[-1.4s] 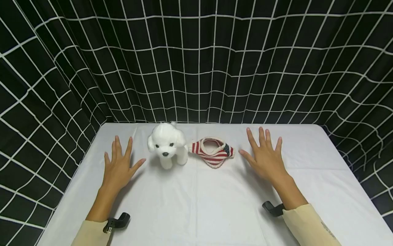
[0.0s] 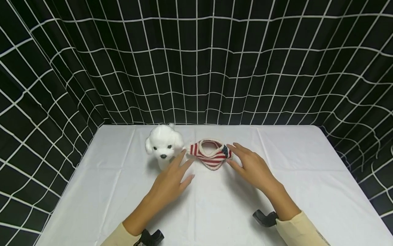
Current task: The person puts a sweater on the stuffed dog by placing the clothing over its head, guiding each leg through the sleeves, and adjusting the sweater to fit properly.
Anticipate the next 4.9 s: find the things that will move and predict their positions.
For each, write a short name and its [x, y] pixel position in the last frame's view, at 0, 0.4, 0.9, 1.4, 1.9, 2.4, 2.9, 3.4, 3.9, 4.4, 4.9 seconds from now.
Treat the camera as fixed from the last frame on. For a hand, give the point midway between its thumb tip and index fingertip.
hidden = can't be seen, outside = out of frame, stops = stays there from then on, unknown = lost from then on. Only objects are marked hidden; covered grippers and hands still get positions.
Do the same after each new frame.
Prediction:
red and white striped sweater: [211, 156] [211, 156] [211, 157] [211, 157] [212, 155] [210, 148] [183, 140] [168, 138] [168, 136] [165, 135] [165, 135]
left hand: [202, 162] [207, 152] [211, 147] [208, 147] [210, 146] [207, 141] [181, 133] [166, 129] [164, 127] [150, 120] [157, 134]
right hand: [233, 150] [228, 148] [227, 147] [227, 148] [229, 146] [228, 136] [205, 129] [189, 124] [183, 144] [182, 147] [178, 149]

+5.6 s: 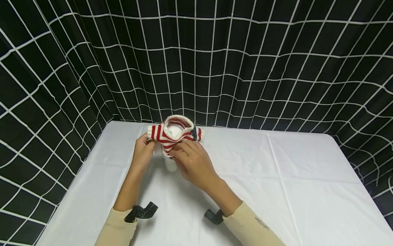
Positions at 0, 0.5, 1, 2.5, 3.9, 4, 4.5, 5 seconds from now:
red and white striped sweater: [175, 137] [177, 139] [177, 141] [178, 150] [175, 151] [175, 151] [176, 152] [177, 156]
left hand: [171, 135] [169, 133] [170, 138] [173, 151] [161, 141] [159, 136] [178, 133] [179, 138]
right hand: [184, 151] [204, 143] [203, 147] [196, 161] [214, 145] [215, 138] [191, 132] [194, 137]

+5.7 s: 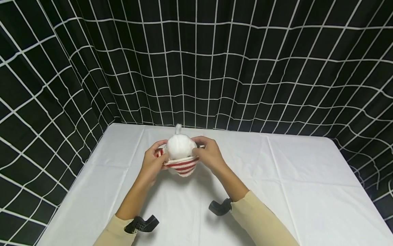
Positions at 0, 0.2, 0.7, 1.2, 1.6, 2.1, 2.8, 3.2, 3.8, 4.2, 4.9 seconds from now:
white stuffed dog: [181, 150] [182, 150] [182, 150] [178, 147] [178, 148] [181, 151] [175, 147] stops
red and white striped sweater: [182, 165] [182, 165] [182, 164] [179, 160] [180, 165] [183, 171] [178, 164] [180, 161] [185, 155] stops
left hand: [180, 148] [180, 148] [181, 148] [188, 159] [197, 169] [198, 180] [177, 154] [175, 153] [170, 146] stops
right hand: [202, 144] [203, 146] [205, 146] [201, 133] [189, 138] [192, 136] [201, 144] [202, 143] [202, 140] [205, 138] [207, 147]

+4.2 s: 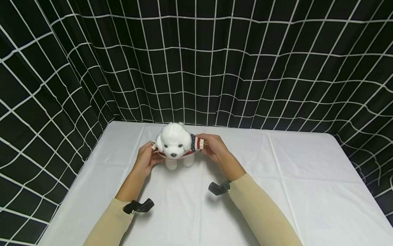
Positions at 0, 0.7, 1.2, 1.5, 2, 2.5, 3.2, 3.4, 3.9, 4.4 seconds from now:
white stuffed dog: [174, 144] [175, 144] [175, 145] [177, 146] [193, 156] [207, 170] [211, 170] stops
red and white striped sweater: [186, 152] [187, 151] [188, 151] [191, 151] [194, 162] [207, 163] [211, 157] [211, 158] [210, 157] [207, 156]
left hand: [170, 142] [172, 144] [173, 142] [179, 144] [192, 146] [206, 154] [206, 154] [203, 156] [203, 158] [205, 156]
right hand: [205, 136] [208, 145] [204, 138] [196, 142] [210, 144] [226, 153] [230, 155] [230, 155] [231, 150] [212, 153]

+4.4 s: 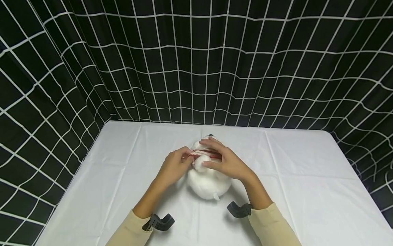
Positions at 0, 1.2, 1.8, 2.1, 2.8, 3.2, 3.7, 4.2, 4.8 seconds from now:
red and white striped sweater: [204, 154] [202, 156] [201, 158] [201, 157] [202, 158] [195, 159] [193, 163] [197, 163] [199, 166]
left hand: [202, 154] [204, 152] [206, 159] [207, 163] [198, 147] [197, 150] [199, 151] [200, 154] [202, 159]
right hand: [209, 151] [206, 152] [207, 154] [209, 152] [216, 144] [205, 145] [204, 148] [209, 148] [208, 155]

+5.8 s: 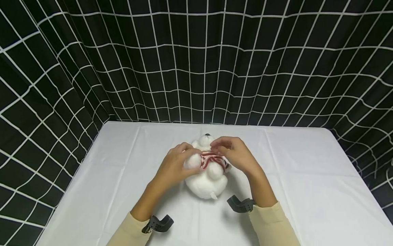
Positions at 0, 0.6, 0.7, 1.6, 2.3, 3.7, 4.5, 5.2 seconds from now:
red and white striped sweater: [211, 159] [210, 159] [210, 158] [214, 160] [216, 161] [216, 164] [214, 165] [213, 167]
left hand: [211, 158] [219, 158] [220, 155] [218, 154] [217, 162] stops
right hand: [221, 146] [224, 157] [224, 156] [221, 152] [231, 153] [234, 155] [227, 158] [225, 161]

